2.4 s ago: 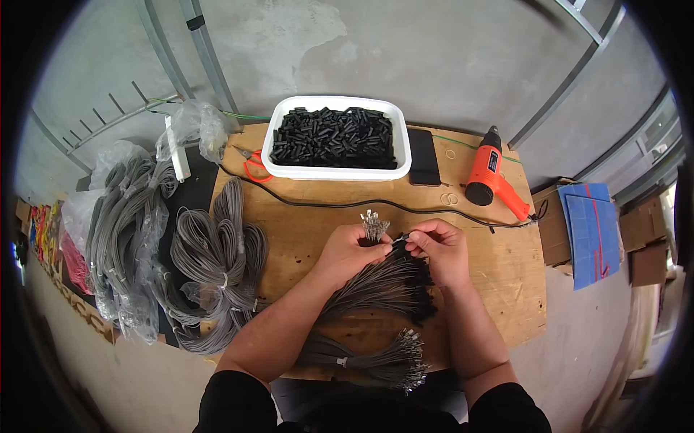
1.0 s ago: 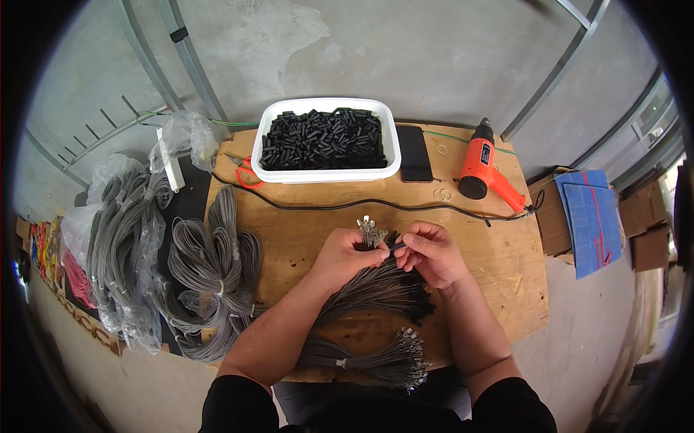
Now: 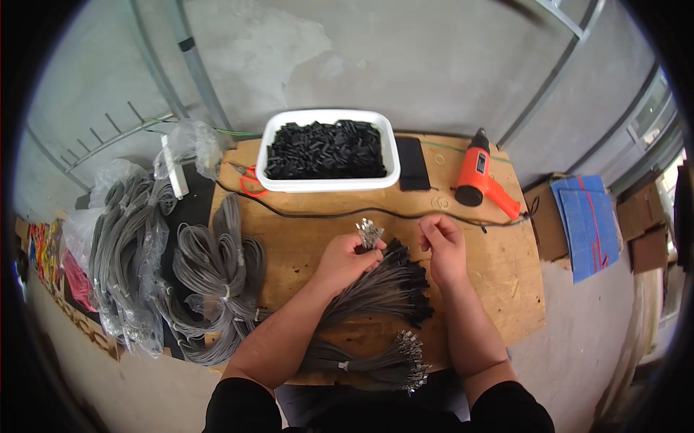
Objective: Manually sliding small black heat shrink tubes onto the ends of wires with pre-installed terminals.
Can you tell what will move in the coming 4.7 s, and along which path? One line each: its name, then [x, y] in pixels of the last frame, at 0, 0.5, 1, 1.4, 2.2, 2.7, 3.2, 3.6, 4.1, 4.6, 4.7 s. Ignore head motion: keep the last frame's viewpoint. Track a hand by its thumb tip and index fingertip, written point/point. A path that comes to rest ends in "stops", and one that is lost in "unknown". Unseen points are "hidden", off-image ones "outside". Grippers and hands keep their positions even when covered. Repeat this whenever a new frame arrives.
handful of black heat shrink tubes: hidden hidden [333, 160] [359, 136] [414, 191] [415, 247] [419, 254] [432, 245] [425, 243] stops
right hand: [425, 222]/[421, 223] [346, 171]/[346, 150] [331, 172]/[328, 161] [352, 127]/[352, 125] [404, 171]/[396, 171] [395, 250]/[394, 247] [400, 254]/[400, 252] [433, 230]/[421, 223] [408, 244]/[405, 237] stops

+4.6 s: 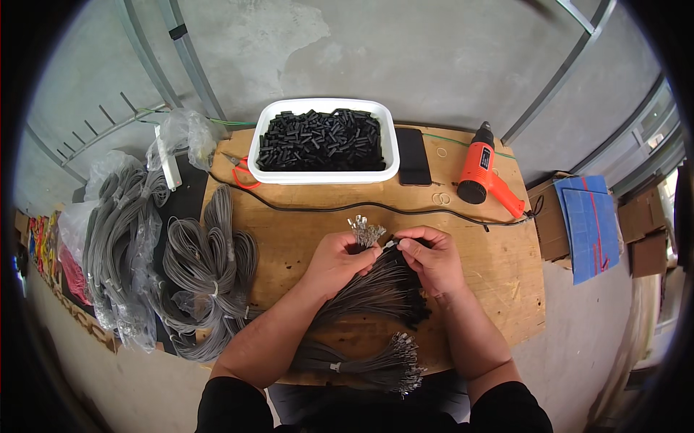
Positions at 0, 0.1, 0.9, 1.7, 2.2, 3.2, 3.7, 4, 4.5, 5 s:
right hand: [403, 241]/[398, 233] [404, 242]/[398, 232] [407, 243]/[400, 236] [406, 250]/[400, 243] [415, 237]/[405, 234] [410, 240]/[403, 241] [399, 249]/[395, 244] [402, 247]/[397, 243] [430, 224]/[419, 216] [422, 227]/[415, 219]

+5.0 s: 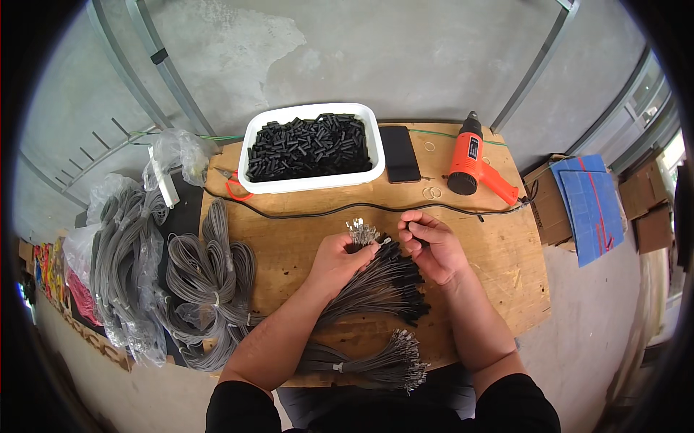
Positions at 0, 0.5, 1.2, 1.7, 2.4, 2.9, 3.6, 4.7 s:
handful of black heat shrink tubes: [420, 237] [417, 247] [417, 236] [416, 237] [417, 239] [417, 251] [416, 251] [414, 240]
right hand: [413, 223]/[406, 215] [411, 225]/[404, 224] [399, 238]/[398, 230] [397, 243]/[397, 234] [396, 243]/[396, 239] [408, 231]/[402, 233] [403, 234]/[401, 235] [394, 243]/[391, 241]

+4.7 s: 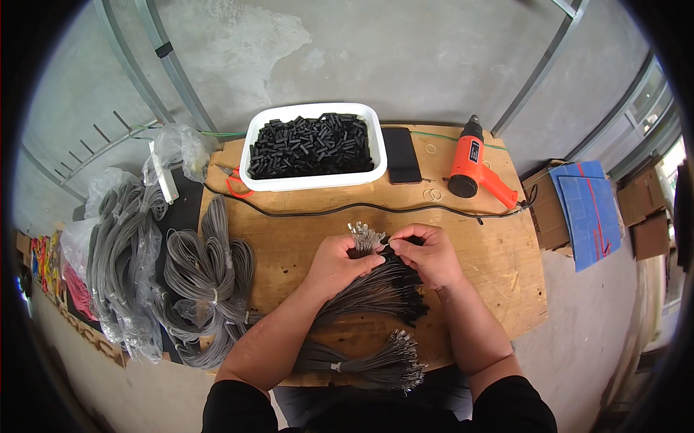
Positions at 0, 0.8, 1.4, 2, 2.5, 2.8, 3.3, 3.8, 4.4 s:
handful of black heat shrink tubes: [414, 240] [421, 245] [431, 232] [425, 247] [418, 238] [418, 238] [419, 241] [418, 237] [415, 254]
right hand: [394, 243]/[392, 241] [413, 226]/[408, 217] [430, 210]/[423, 208] [412, 228]/[407, 223] [402, 237]/[399, 232] [401, 238]/[398, 233] [400, 242]/[396, 239] [403, 237]/[397, 230] [405, 234]/[398, 237]

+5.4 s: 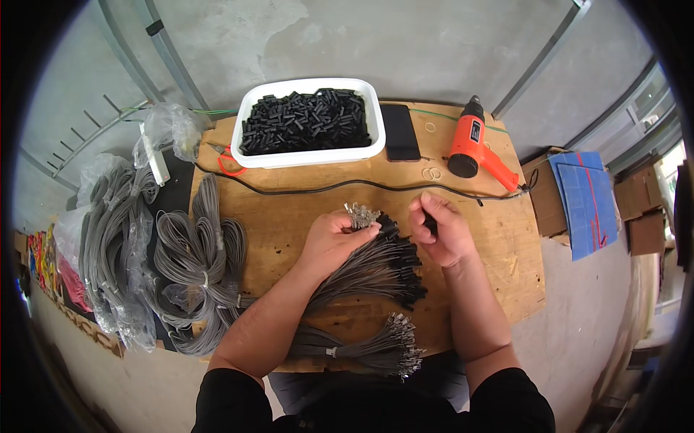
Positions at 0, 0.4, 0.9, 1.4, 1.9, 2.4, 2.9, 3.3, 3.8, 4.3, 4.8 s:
handful of black heat shrink tubes: [430, 223] [447, 257] [444, 276] [447, 284] [443, 282] [452, 271] [453, 267] [454, 264] hidden hidden hidden
right hand: [425, 195]/[415, 207] [426, 256]/[425, 254] [423, 276]/[423, 270] [430, 281]/[426, 274] [430, 278]/[422, 270] [435, 268]/[431, 262] [423, 267]/[412, 262] [444, 264]/[439, 257] [422, 268]/[412, 261] [434, 265]/[424, 260] [437, 282]/[438, 270]

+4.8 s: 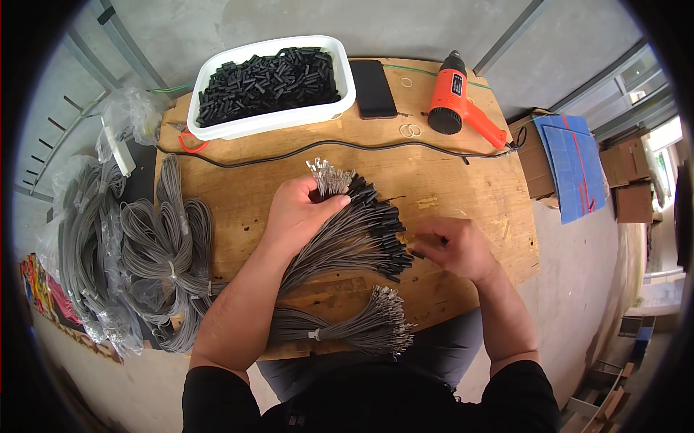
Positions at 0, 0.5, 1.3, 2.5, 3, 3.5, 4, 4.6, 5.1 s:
handful of black heat shrink tubes: hidden [435, 256] [406, 175] [399, 185] [400, 183] [402, 181] [400, 184] [400, 201] [400, 207]
left hand: [343, 201]/[342, 192] [344, 198]/[344, 193] [351, 203]/[350, 198] [344, 192]/[345, 193] [346, 194]/[347, 195] [351, 200]/[349, 205] [352, 201]/[350, 206] [350, 199]/[346, 205] [356, 205]/[352, 210]
right hand: [424, 248]/[425, 234] [427, 258]/[426, 248] [385, 175]/[376, 167] [379, 184]/[376, 175] [379, 184]/[373, 176] [380, 183]/[375, 174] [378, 184]/[375, 181] [388, 174]/[379, 181] [382, 184]/[377, 188]

